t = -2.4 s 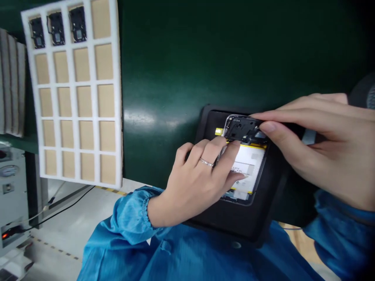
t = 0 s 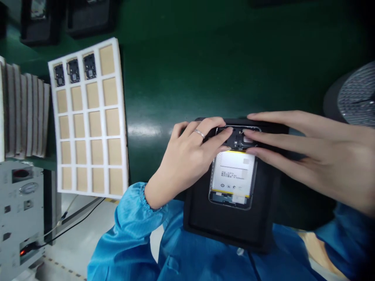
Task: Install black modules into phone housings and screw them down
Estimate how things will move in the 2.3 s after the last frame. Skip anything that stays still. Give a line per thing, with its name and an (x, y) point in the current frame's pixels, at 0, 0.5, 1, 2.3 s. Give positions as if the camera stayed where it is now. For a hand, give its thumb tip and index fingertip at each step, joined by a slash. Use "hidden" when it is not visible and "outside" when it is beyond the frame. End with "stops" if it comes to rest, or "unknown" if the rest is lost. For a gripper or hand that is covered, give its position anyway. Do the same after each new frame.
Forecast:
black plastic module: (236, 138) (237, 135) (239, 127) (236, 131)
left hand: (225, 145)/(229, 132) (251, 181)/(254, 141) (265, 181)/(257, 141) (250, 178)/(257, 146)

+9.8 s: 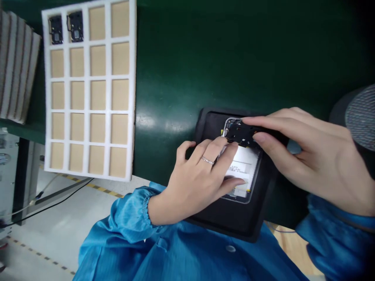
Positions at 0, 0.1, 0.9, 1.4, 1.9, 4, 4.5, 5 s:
black plastic module: (242, 133) (243, 132) (248, 129) (252, 125) (250, 131) (269, 118) hidden hidden
black tray with phone housing: (236, 173) (236, 173) (239, 172) (237, 169) (237, 174) (251, 172) (257, 185) (257, 185)
round screw dish: (359, 117) (359, 117) (359, 117) (359, 117) (359, 117) (359, 117) outside outside
left hand: (243, 179)/(234, 145) (244, 178)/(235, 144) (246, 183)/(236, 143) (271, 209)/(243, 146) (234, 135)/(248, 118) (299, 165)/(293, 124) outside (358, 142)/outside
right hand: (257, 139)/(243, 121) (258, 138)/(245, 121) (262, 135)/(254, 115) (266, 131)/(258, 112) (266, 135)/(253, 110) unknown

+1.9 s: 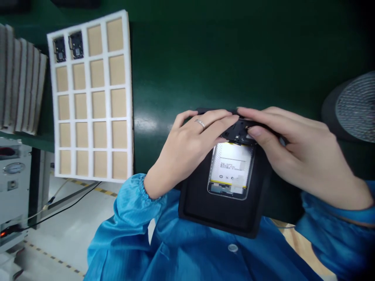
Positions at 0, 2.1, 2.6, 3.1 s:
black plastic module: (238, 130) (254, 117) hidden hidden
black tray with phone housing: (227, 172) (241, 169) (247, 181) (247, 181)
round screw dish: (353, 108) (353, 108) (374, 104) (367, 103)
left hand: (224, 134)/(237, 118) (284, 160)/(277, 122) outside (352, 134)/outside

